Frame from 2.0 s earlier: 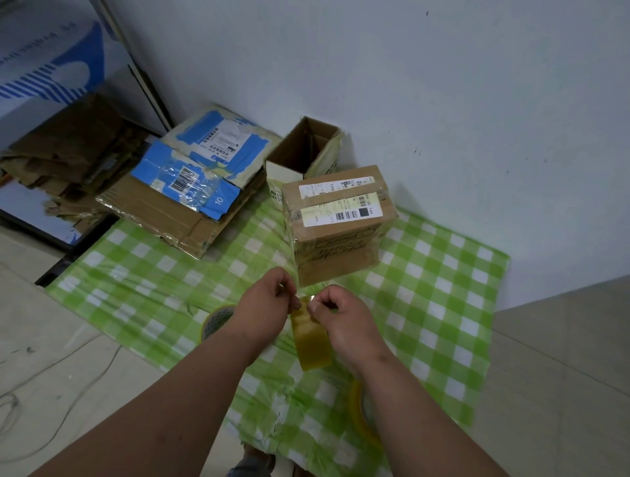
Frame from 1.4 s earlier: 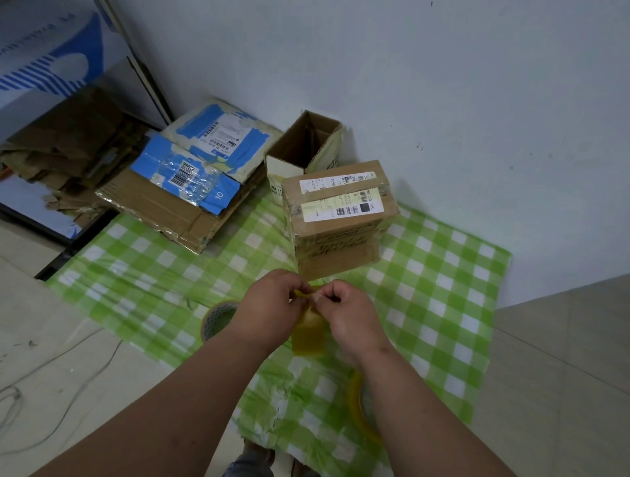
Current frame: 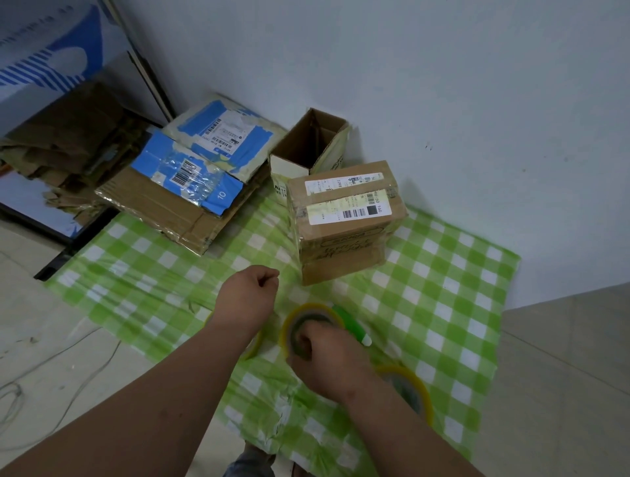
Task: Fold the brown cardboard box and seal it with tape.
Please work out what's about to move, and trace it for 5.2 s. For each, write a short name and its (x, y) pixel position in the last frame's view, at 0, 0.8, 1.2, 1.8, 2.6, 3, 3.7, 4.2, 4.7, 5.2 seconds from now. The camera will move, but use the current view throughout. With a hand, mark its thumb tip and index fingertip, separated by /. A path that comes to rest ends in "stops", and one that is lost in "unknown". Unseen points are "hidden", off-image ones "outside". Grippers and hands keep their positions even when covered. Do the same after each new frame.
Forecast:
brown cardboard box: (345, 221) (346, 215) (364, 218) (356, 223) (365, 192) (355, 182) (361, 187) (366, 193) (378, 198) (376, 199)
left hand: (270, 275)/(276, 271) (310, 220)/(291, 211) (328, 199)/(316, 182) (299, 111)/(306, 117) (320, 193)/(321, 195) (306, 186)/(325, 178) (310, 193)/(322, 185) (319, 195)/(328, 199) (315, 186)/(307, 144) (306, 177)/(302, 162)
right hand: (286, 351)/(300, 344) (387, 235)/(403, 202) (391, 241)/(422, 213) (403, 255)/(399, 253) (360, 237)/(380, 226) (351, 226)/(371, 214) (350, 235)/(363, 224) (339, 225)/(373, 222) (402, 217)/(401, 217) (398, 222)/(390, 224)

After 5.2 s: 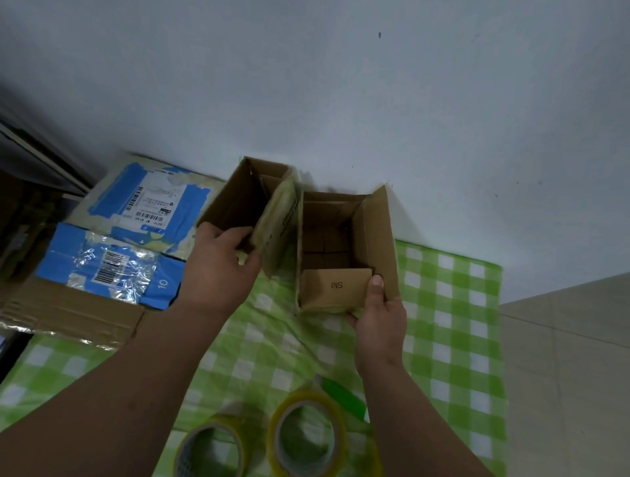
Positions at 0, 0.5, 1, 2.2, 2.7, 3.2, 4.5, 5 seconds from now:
brown cardboard box: (345, 253) (351, 262) (370, 270) (333, 243) (297, 237) (301, 234) (291, 235) (291, 235)
small white and pale green cardboard box: (252, 211) (243, 220) (250, 228) (244, 221) (215, 211) (218, 212) (215, 219) (215, 219)
left hand: (258, 248)/(250, 229) (223, 257)/(215, 266) (229, 256)/(218, 268) (254, 256)/(258, 239) (228, 247)/(230, 244) (230, 253)/(228, 251) (202, 314)/(183, 262) (155, 347)/(143, 296)
right hand: (374, 276)/(366, 281) (394, 275)/(386, 276) (420, 278)/(407, 280) (368, 256)/(363, 254) (330, 246)/(333, 240) (332, 248)/(335, 238) (283, 302)/(334, 277) (223, 351)/(252, 309)

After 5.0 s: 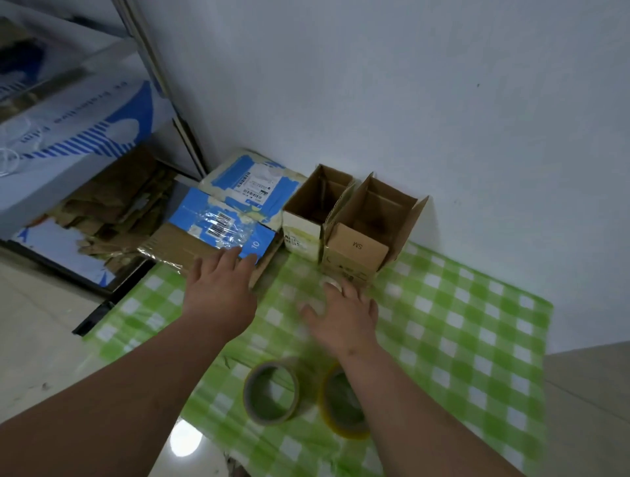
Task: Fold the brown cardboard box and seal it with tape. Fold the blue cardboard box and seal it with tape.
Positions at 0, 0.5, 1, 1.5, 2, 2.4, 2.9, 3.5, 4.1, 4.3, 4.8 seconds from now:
blue cardboard box: (239, 205) (240, 203) (228, 193) (174, 206) (201, 277) (248, 355) (281, 355) (442, 345) (502, 335) (489, 333) (483, 340)
left hand: (254, 286)/(253, 246) (197, 266)/(209, 236) (196, 254)/(200, 213) (175, 248)/(160, 176) (177, 335)/(136, 229) (157, 437)/(187, 294) (218, 380)/(230, 266) (446, 333)/(460, 287) (510, 320)/(503, 298) (486, 335)/(476, 314) (461, 330)/(464, 261)
right hand: (302, 301)/(324, 280) (246, 251)/(264, 250) (241, 223)/(240, 229) (193, 229)/(187, 221) (279, 271)/(288, 267) (366, 322)/(350, 309) (405, 374)/(359, 319) (551, 373)/(538, 354) (574, 347)/(577, 334) (548, 352)/(552, 344) (545, 352)/(569, 354)

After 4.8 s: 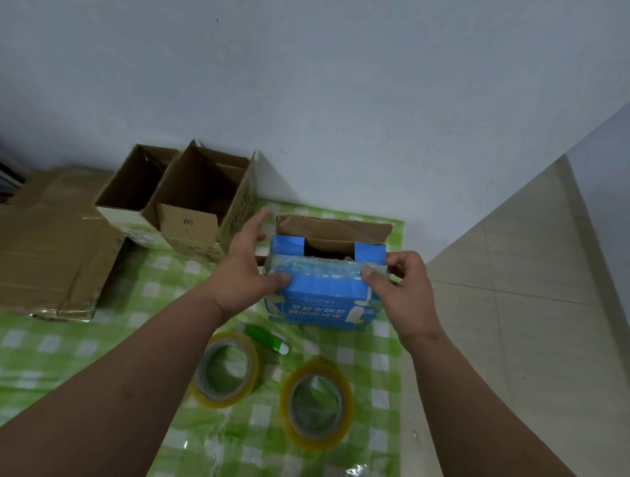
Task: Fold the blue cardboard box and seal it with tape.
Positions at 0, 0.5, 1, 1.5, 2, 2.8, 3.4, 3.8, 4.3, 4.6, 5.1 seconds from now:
yellow tape roll: (224, 369) (224, 369) (224, 369) (224, 369) (224, 369) (224, 369) (230, 360) (212, 345) (205, 332) (223, 301) (324, 244)
blue cardboard box: (327, 275) (324, 283) (324, 283) (316, 283) (311, 282) (349, 282) (327, 287) stops
left hand: (290, 275)/(272, 210) (287, 285)/(291, 247) (291, 291)/(287, 250) (293, 293)/(297, 248) (283, 275)/(295, 238) (174, 320)/(175, 299) (123, 361)/(138, 341) (133, 333)/(150, 313) (175, 311)/(177, 310) (178, 262)/(168, 282) (246, 196)/(246, 216)
right hand: (365, 269)/(383, 264) (363, 276)/(371, 255) (369, 279)/(370, 265) (333, 288)/(335, 257) (328, 281)/(336, 250) (258, 306)/(250, 285) (197, 402)/(212, 384) (196, 361)/(205, 352) (190, 345)/(197, 351) (199, 295)/(218, 315) (330, 238)/(358, 257)

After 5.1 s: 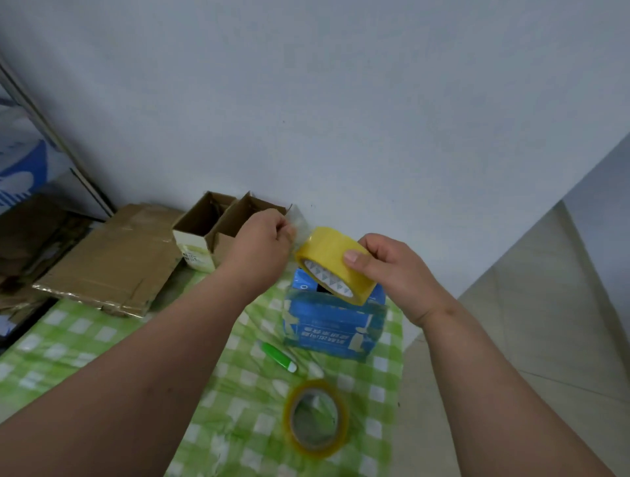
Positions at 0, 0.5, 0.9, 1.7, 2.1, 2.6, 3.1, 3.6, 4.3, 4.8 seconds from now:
yellow tape roll: (336, 265) (381, 257) (368, 278) (366, 272) (360, 279) (349, 281) (357, 287) (349, 285) stops
blue cardboard box: (333, 315) (333, 315) (335, 311) (336, 311) (335, 309) (334, 309) (328, 306) (324, 305) (329, 307) (329, 307)
left hand: (289, 225)/(286, 238) (306, 233)/(312, 245) (303, 263)/(307, 271) (308, 260)/(308, 269) (300, 264)/(304, 272) (292, 267)/(295, 272) (280, 266)/(285, 272) (275, 269)/(279, 275) (287, 282)/(284, 288) (282, 271)/(286, 282)
right hand: (339, 253)/(356, 268) (381, 229)/(391, 247) (363, 252)/(379, 268) (358, 240)/(369, 253) (358, 260)/(358, 258) (368, 269)/(365, 274) (368, 256)/(363, 275) (366, 267)/(363, 276) (365, 266)/(358, 286) (363, 265)/(358, 287)

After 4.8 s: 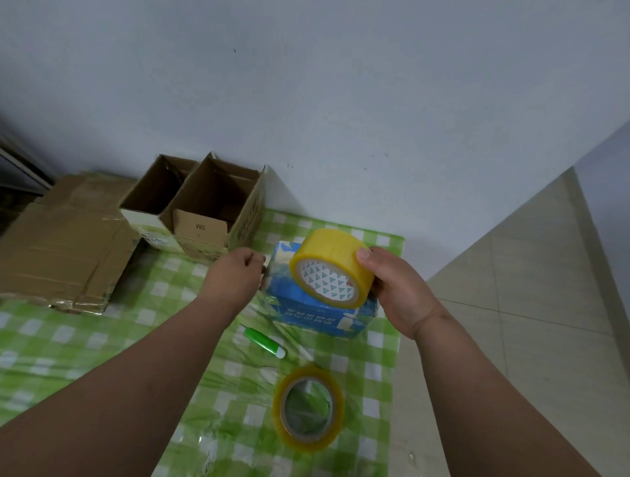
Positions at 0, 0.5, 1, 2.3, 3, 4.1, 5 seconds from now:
yellow tape roll: (332, 269) (329, 272) (351, 272) (414, 303) (387, 313) (347, 333) (332, 340)
blue cardboard box: (317, 295) (324, 302) (324, 299) (332, 286) (320, 264) (315, 254) (310, 255)
left hand: (256, 253)/(263, 265) (288, 288)/(292, 244) (300, 298)/(288, 244) (326, 303)/(311, 252) (359, 283)/(320, 236) (316, 288)/(327, 245) (313, 310)/(324, 258)
right hand: (353, 249)/(348, 268) (351, 257)/(346, 277) (367, 252)/(366, 265) (397, 271)/(412, 288) (395, 303)/(388, 299) (348, 324)/(344, 323) (326, 321)/(333, 333)

